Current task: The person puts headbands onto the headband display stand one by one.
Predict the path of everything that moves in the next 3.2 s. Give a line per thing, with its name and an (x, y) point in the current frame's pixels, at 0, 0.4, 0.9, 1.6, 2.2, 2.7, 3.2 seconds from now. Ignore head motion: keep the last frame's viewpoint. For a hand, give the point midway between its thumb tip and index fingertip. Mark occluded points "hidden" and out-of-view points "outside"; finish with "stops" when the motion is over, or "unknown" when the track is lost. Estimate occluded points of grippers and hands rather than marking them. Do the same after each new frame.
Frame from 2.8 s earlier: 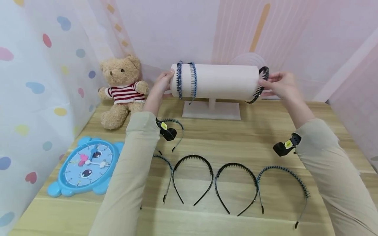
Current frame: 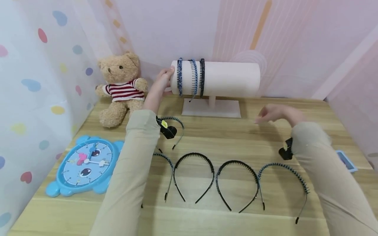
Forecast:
thin blue toothed headband: (168, 117) (168, 117) (173, 118) (248, 106) (260, 76) (251, 78) (222, 78)
right hand: (245, 116) (190, 122) (176, 121) (243, 111) (249, 83) (240, 73) (212, 73)

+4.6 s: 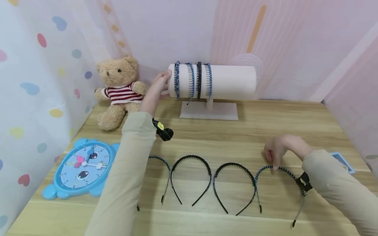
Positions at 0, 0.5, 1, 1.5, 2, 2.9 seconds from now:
thin blue toothed headband: (282, 168) (284, 135) (271, 93) (249, 80) (249, 82) (221, 82)
right hand: (263, 165) (271, 137) (259, 86) (241, 67) (235, 82) (209, 77)

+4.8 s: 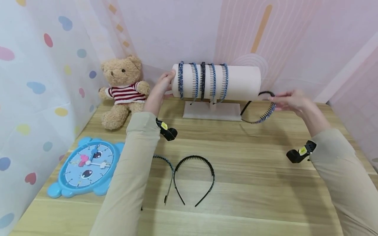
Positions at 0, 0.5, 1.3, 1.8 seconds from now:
black toothed headband with blue pattern: (272, 105) (256, 81) (244, 80) (234, 81)
right hand: (259, 99) (248, 72) (231, 79) (220, 73)

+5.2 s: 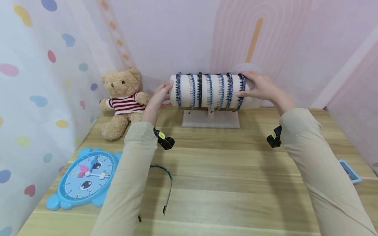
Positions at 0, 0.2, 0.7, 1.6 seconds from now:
right hand: (230, 84) (228, 84) (228, 85) (210, 137)

